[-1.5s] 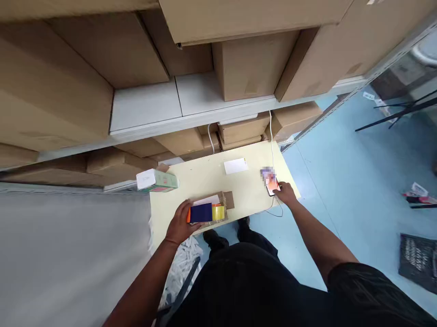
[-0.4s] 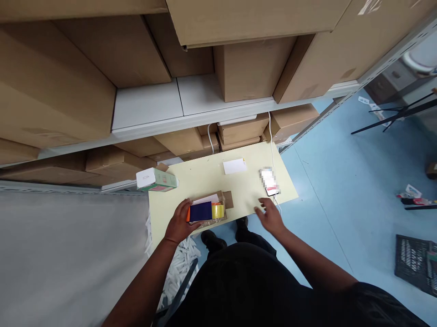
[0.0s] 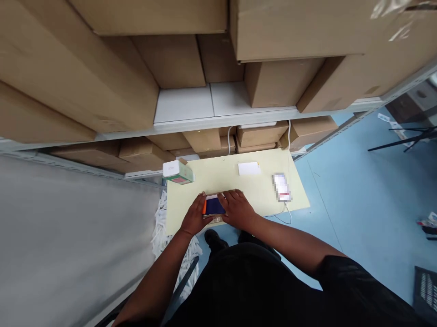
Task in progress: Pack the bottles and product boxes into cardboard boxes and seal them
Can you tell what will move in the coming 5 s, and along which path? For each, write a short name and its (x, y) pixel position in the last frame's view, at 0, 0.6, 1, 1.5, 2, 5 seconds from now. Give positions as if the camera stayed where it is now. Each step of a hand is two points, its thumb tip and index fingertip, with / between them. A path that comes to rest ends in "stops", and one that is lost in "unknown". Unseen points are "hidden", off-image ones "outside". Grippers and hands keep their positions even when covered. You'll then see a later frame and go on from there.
small brown cardboard box: (216, 211) (214, 213) (220, 211) (221, 205) (222, 204) (219, 208)
blue and orange tape dispenser: (214, 206) (212, 207) (217, 203) (257, 192) (248, 193) (256, 199)
left hand: (215, 215)/(206, 193) (218, 218)/(204, 195) (218, 214)/(206, 194) (218, 214)/(206, 194) (219, 213)/(207, 193) (203, 223)/(200, 206)
right hand: (220, 215)/(216, 194) (217, 211)/(211, 198) (224, 209)/(218, 193) (263, 199)/(257, 183) (255, 199)/(248, 188) (236, 211)/(236, 203)

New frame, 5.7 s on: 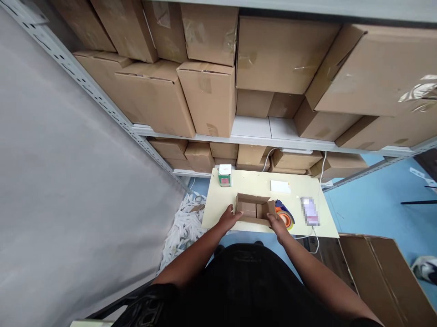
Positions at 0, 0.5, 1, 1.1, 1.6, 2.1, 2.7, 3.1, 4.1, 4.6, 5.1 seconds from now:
small brown cardboard box: (253, 209) (257, 210) (264, 212) (263, 216) outside outside hidden hidden hidden hidden outside
left hand: (242, 212)/(234, 204) (243, 211)/(239, 206) (247, 220)/(242, 219) (246, 226)/(241, 226) outside outside unknown
right hand: (268, 213)/(267, 213) (268, 212)/(267, 214) (273, 211)/(269, 212) (272, 212)/(268, 212) (241, 278)/(243, 270) outside outside outside unknown

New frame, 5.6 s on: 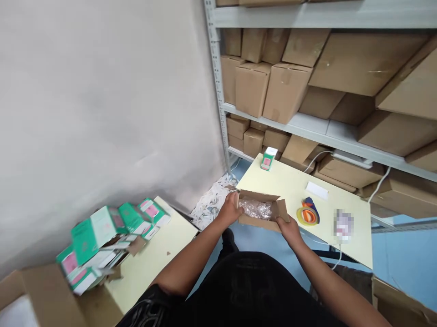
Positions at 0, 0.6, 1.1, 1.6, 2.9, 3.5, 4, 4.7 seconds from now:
small brown cardboard box: (259, 210) (273, 177) (279, 171) (279, 171) (279, 171) (279, 173) (280, 168) (278, 173)
green and white product box: (268, 159) (268, 159) (267, 157) (268, 151) (273, 188) stops
clear bubble wrap: (257, 210) (272, 181) (275, 179) (275, 179) hidden hidden hidden hidden
left hand: (242, 208)/(236, 191) (261, 173)/(257, 166) (277, 154)/(271, 148) (265, 139)/(259, 139) (267, 170)/(264, 172) (269, 170)/(267, 170) (268, 176)/(268, 170) (266, 181)/(270, 172)
right hand: (278, 217)/(276, 218) (286, 191)/(285, 193) (301, 193)/(300, 194) unknown

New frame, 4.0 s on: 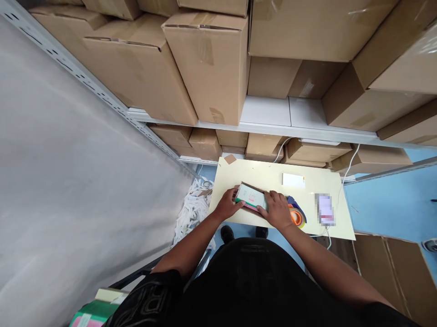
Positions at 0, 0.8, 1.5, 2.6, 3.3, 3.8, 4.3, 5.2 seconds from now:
small brown cardboard box: (253, 202) (252, 208) (254, 205) (263, 208) (263, 207) (264, 208) (266, 209) (269, 208)
green and white product box: (252, 198) (252, 197) (255, 198) (267, 210) (257, 206) (257, 205) (266, 208) (266, 209)
left hand: (241, 202)/(238, 191) (242, 206)/(242, 191) (243, 204)/(246, 188) (245, 201)/(249, 192) (243, 204)/(247, 189) (245, 205)/(247, 192) (251, 202)/(249, 194) (265, 217)/(273, 213)
right hand: (262, 204)/(266, 191) (255, 206)/(250, 188) (254, 202)/(245, 195) (257, 206)/(250, 199) (255, 209)/(243, 196) (250, 209)/(242, 197) unknown

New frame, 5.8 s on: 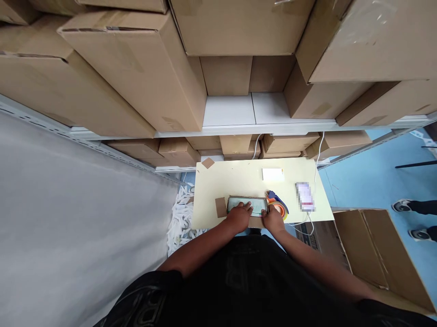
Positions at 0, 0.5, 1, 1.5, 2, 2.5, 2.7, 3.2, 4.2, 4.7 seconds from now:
small brown cardboard box: (247, 211) (246, 209) (246, 214) (246, 210) (248, 211) (249, 210) (249, 207) (251, 204) outside outside
green and white product box: (249, 206) (246, 206) (246, 213) (246, 209) (247, 207) (250, 209) (252, 207) (250, 203) outside outside
left hand: (248, 219)/(254, 209) (254, 224)/(253, 210) (233, 217)/(232, 207) (233, 212)/(234, 203) (240, 221)/(237, 202) (233, 219)/(230, 203) (231, 212)/(228, 204) (236, 211)/(235, 210) outside outside

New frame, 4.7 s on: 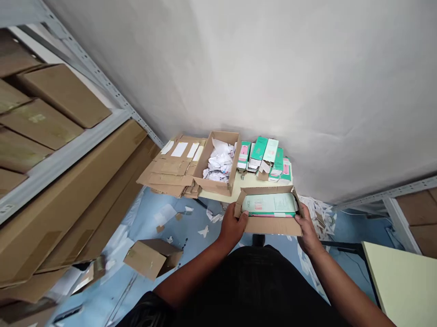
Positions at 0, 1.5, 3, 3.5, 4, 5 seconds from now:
small brown cardboard box: (269, 210) (256, 196) outside outside (432, 303) outside
green and white product box: (269, 204) (256, 191) outside outside (436, 305) outside
crumpled white paper wad: hidden (209, 150) outside outside (434, 291) hidden
left hand: (246, 211)/(244, 203) (205, 157)/(211, 150) outside outside (417, 277)/(425, 268) (421, 287)/(433, 289)
right hand: (297, 214)/(295, 200) (271, 201)/(275, 196) unknown

